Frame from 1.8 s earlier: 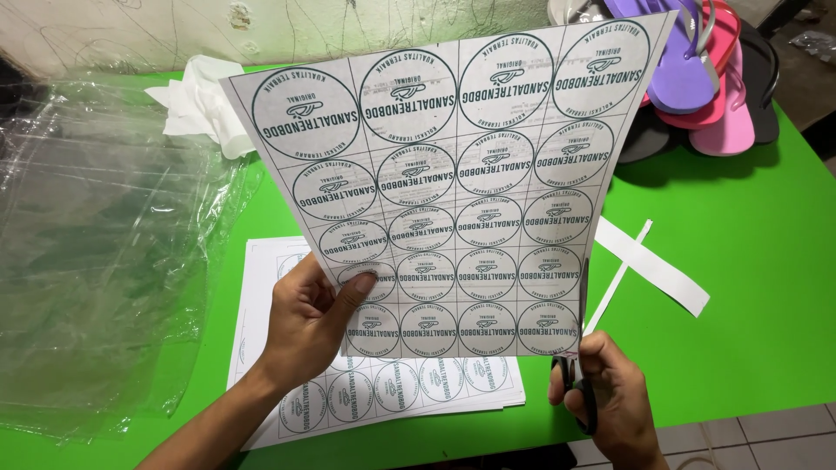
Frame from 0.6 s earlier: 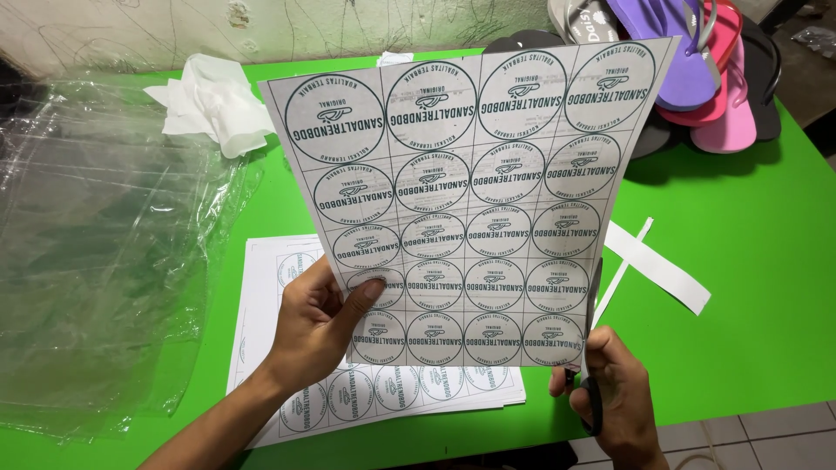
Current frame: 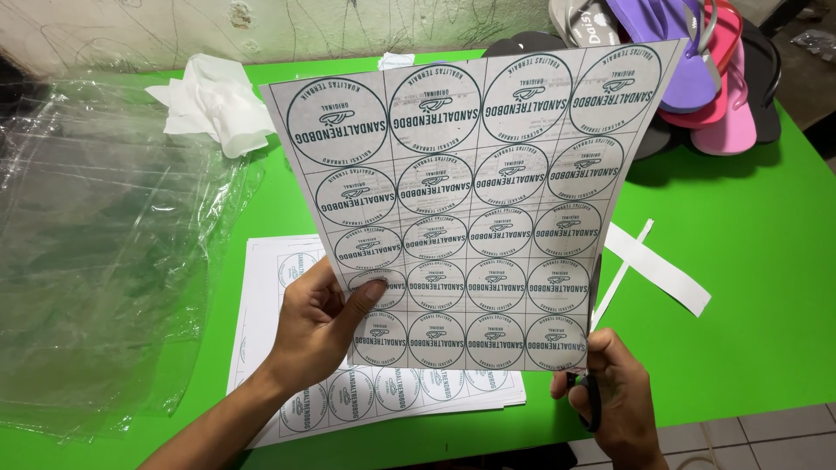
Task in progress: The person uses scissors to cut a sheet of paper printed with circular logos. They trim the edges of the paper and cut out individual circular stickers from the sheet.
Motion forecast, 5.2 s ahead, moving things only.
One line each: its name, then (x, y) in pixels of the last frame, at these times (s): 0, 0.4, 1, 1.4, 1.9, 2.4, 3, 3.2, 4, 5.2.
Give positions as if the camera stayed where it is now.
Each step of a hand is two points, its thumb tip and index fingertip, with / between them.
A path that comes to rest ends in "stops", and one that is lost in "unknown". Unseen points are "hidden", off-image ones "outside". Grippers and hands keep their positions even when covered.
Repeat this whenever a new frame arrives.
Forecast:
paper sheet printed with circular logos: (468, 218) (468, 215) (466, 228) (443, 247) (440, 267) (447, 270) (452, 290) (449, 288) (466, 305) (465, 301)
black-handled scissors: (588, 355) (590, 347) (588, 365) (585, 374) (583, 381) (583, 382) (593, 386) (593, 385) (594, 382) (591, 377)
left hand: (378, 290)/(384, 262) (379, 288)/(384, 262) (378, 306)/(384, 269) (381, 286)/(385, 298) (373, 290)/(379, 256) (374, 281)/(311, 326) (382, 284)/(342, 314) (380, 284)/(342, 311) (389, 297)/(335, 332) (390, 297)/(333, 332)
right hand: (587, 351)/(583, 364) (578, 377)/(583, 362) (567, 394)/(582, 379) (561, 410)/(573, 384) (573, 420)/(571, 390) (572, 421)/(570, 390) (576, 442)/(540, 353) (584, 444)/(545, 350) (564, 395)/(568, 375) (557, 403)/(568, 378)

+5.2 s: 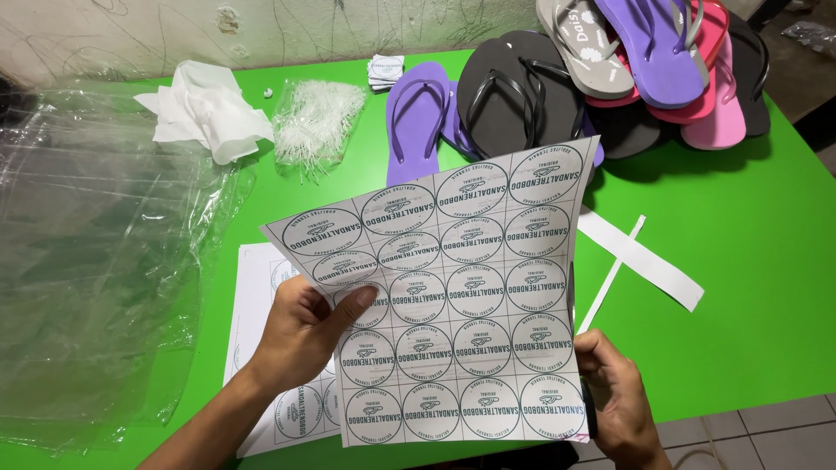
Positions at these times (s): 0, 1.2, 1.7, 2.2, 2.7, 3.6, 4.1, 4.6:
paper sheet printed with circular logos: (449, 295) (449, 293) (455, 308) (466, 326) (466, 327) (464, 327) (465, 323) (459, 334)
left hand: (374, 294)/(319, 332) (373, 294)/(324, 332) (377, 300)/(336, 331) (387, 308)/(339, 339) (387, 309)/(346, 343) (386, 307)/(345, 337) (390, 317)/(366, 336) (383, 305)/(355, 338)
right hand: (546, 390)/(556, 365) (544, 397)/(558, 366) (546, 388)/(561, 367) (558, 377)/(568, 358) (560, 372)/(568, 359) (559, 378)/(570, 363) (553, 383)/(572, 366) (551, 386)/(568, 370)

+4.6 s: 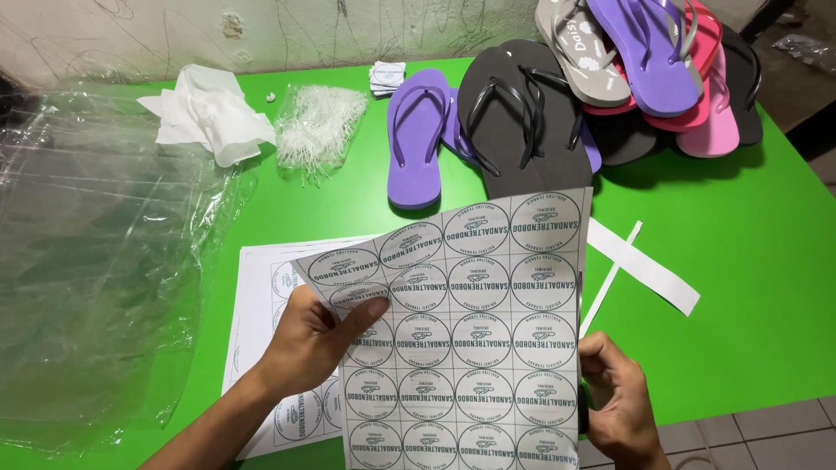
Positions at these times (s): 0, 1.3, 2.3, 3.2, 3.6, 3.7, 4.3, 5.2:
paper sheet printed with circular logos: (457, 337) (467, 362) (467, 362) (467, 369) (474, 384) stops
black-handled scissors: (581, 372) (593, 370) (593, 366) (594, 363) (609, 338) (609, 336) (603, 324) (604, 316)
left hand: (383, 307)/(354, 340) (399, 318)/(357, 346) (399, 318)/(363, 344) (400, 322)/(418, 318) (409, 336)/(433, 312) stops
right hand: (549, 391)/(566, 375) (562, 378)/(576, 369) (558, 381)/(572, 370) (554, 385)/(575, 367) (574, 373)/(584, 349) (575, 372)/(584, 347) (570, 367)/(579, 348) (568, 368)/(574, 344)

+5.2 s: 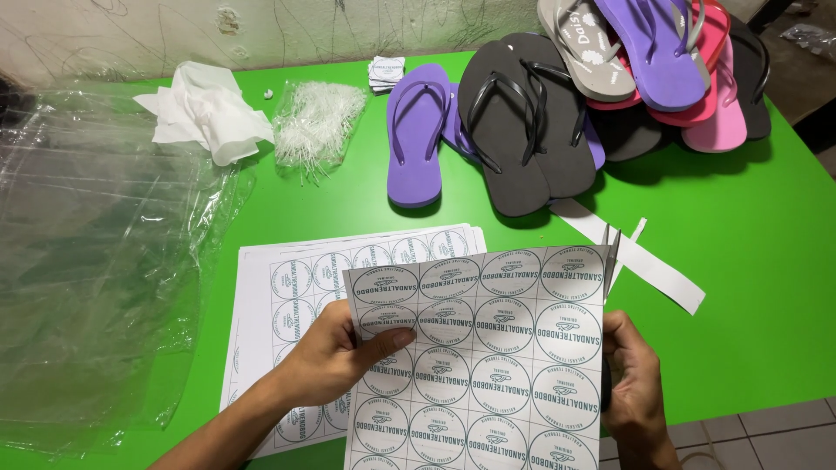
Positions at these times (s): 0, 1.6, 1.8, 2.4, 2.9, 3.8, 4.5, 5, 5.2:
paper sheet printed with circular logos: (475, 379) (425, 268) (427, 272) (429, 279) (413, 257) (519, 219) (546, 268) (484, 299) (466, 279)
black-handled scissors: (607, 313) (644, 265) (650, 262) (776, 260) (773, 224) (731, 265) (656, 129) (498, 144) (527, 114)
thin white paper strip: hidden (671, 246) (655, 281) (709, 262) (684, 283) stops
left hand: (410, 338)/(433, 317) (361, 272)/(328, 322) (361, 272)/(336, 314) (365, 274)/(332, 316) (341, 269)/(330, 315) (302, 252)/(316, 240) (315, 283)/(346, 215) (391, 326)/(380, 326) (376, 301)/(393, 278)
right hand: (570, 366)/(576, 341) (608, 320)/(667, 199) (638, 309)/(632, 230) (818, 350)/(716, 255) (719, 242)/(734, 215) (626, 293)/(633, 259) (661, 203)/(632, 154) (492, 218)/(479, 173) (506, 167)/(512, 132)

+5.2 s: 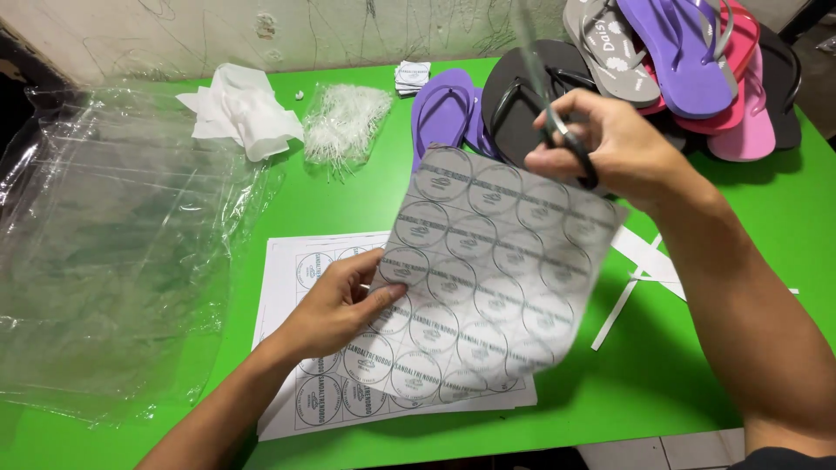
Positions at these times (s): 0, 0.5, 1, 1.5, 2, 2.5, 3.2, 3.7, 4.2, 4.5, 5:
paper sheet printed with circular logos: (490, 272) (427, 214) (407, 190) (406, 185) (423, 189) stops
black-handled scissors: (555, 115) (667, 232) (595, 329) (569, 365) (568, 361) (569, 363) (570, 361) (570, 359) (569, 355) stops
left hand: (404, 289)/(420, 268) (366, 242)/(358, 251) (354, 235)/(351, 218) (354, 236)/(327, 260) (359, 244)/(346, 254) (361, 245)/(349, 252) (362, 247)/(352, 250) (362, 248)/(340, 266) (361, 248)/(350, 253) (359, 247)/(342, 263) (359, 247)/(354, 237)
right hand: (534, 165)/(539, 132) (657, 288)/(614, 219) (588, 374)/(583, 342) (564, 404)/(549, 362) (568, 405)/(543, 354) (570, 408)/(543, 351) (568, 407)/(542, 352) (569, 404)/(545, 353) (567, 399)/(547, 359) stops

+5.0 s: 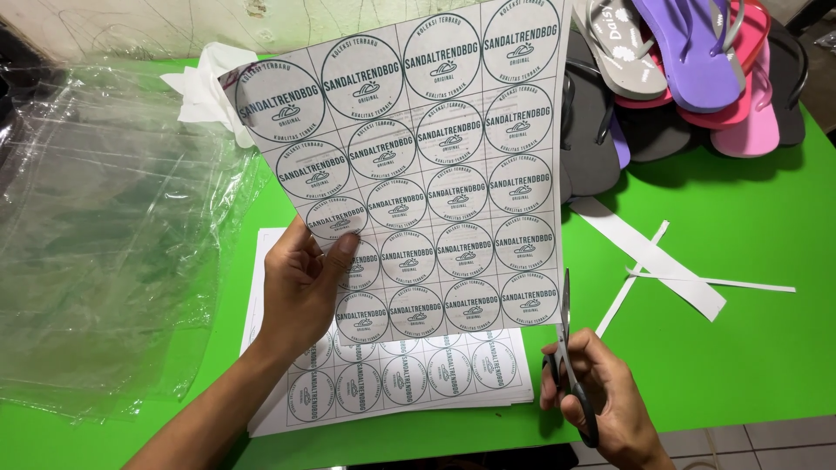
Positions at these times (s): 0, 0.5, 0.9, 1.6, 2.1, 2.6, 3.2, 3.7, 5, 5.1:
paper sheet printed with circular logos: (421, 176) (420, 176) (420, 175) (420, 176) (422, 175) (423, 176) (424, 186) (429, 193) (438, 200) (438, 200)
left hand: (352, 240)/(347, 229) (352, 237)/(326, 261) (351, 238)/(336, 251) (353, 238)/(325, 262) (353, 239)/(322, 264) (354, 239)/(341, 251) (351, 245)/(318, 272) (356, 247)/(328, 270) stops

